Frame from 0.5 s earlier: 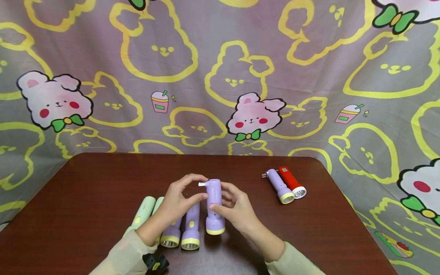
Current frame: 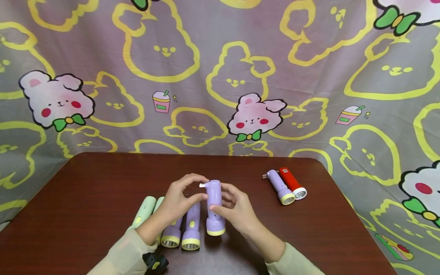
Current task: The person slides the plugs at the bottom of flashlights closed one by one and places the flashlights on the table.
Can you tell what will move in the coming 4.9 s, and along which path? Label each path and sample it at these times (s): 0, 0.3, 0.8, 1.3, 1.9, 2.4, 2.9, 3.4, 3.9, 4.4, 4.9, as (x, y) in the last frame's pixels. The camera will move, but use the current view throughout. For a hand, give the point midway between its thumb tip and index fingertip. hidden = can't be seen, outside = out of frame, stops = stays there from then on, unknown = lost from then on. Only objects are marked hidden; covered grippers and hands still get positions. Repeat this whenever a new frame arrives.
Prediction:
left hand: (208, 189) (209, 189) (209, 189) (208, 190) (207, 191) (207, 190) (209, 191) (202, 193) (189, 200) (179, 207) (181, 211)

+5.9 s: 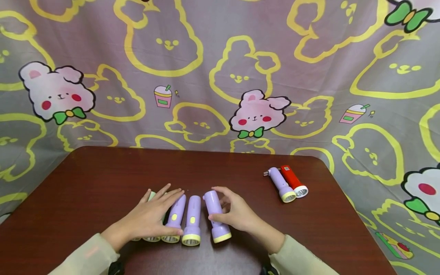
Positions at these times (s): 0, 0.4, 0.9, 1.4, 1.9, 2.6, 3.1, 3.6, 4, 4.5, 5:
right hand: (210, 204) (209, 205) (207, 206) (205, 206) (207, 209) (211, 206) (225, 203) (236, 199) (245, 193) (263, 184) (275, 179)

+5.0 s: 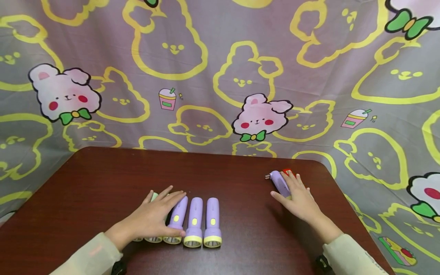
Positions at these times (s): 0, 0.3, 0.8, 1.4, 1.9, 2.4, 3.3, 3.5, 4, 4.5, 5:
purple flashlight with yellow rim: (282, 187) (282, 187) (282, 187) (281, 186) (280, 184) (283, 181) (283, 182) (282, 182) (277, 183) (270, 182) (261, 185)
right hand: (277, 182) (278, 180) (278, 181) (277, 180) (277, 178) (281, 174) (281, 174) (280, 174) (274, 174) (268, 173) (258, 176)

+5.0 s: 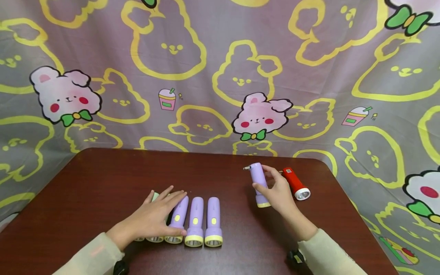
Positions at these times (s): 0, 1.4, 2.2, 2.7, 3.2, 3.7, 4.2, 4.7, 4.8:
purple flashlight with yellow rim: (261, 185) (247, 193) (237, 195) (232, 197) (230, 198) (229, 198) (228, 198) stops
left hand: (187, 212) (191, 198) (212, 178) (217, 175) (220, 176) (221, 179) (221, 179) stops
right hand: (258, 175) (244, 184) (232, 187) (228, 189) (226, 188) stops

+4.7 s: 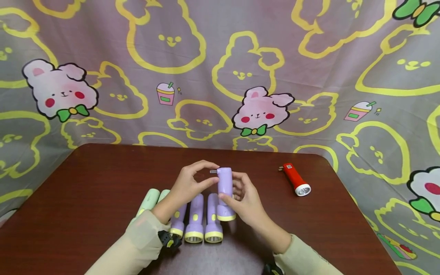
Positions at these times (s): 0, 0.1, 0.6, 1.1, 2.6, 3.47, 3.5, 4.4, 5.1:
purple flashlight with yellow rim: (225, 194) (225, 194) (224, 195) (223, 197) (227, 201) (233, 203) (232, 203) (236, 208) (237, 210)
left hand: (219, 175) (218, 174) (217, 176) (217, 177) (218, 182) (192, 192) (191, 192) (185, 200) (191, 207)
right hand: (223, 186) (223, 186) (221, 187) (220, 189) (226, 191) (230, 193) (230, 193) (232, 195) (230, 198)

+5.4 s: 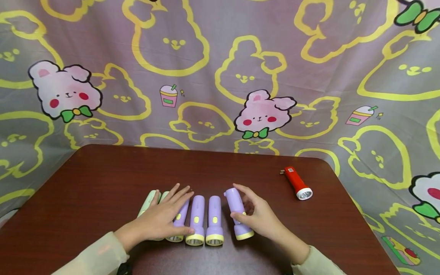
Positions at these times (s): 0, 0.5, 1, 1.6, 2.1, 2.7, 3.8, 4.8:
purple flashlight with yellow rim: (239, 214) (237, 216) (235, 219) (235, 220) stops
right hand: (231, 202) (229, 205) (228, 207) (227, 208) (229, 208) (232, 208) (255, 198) (277, 188)

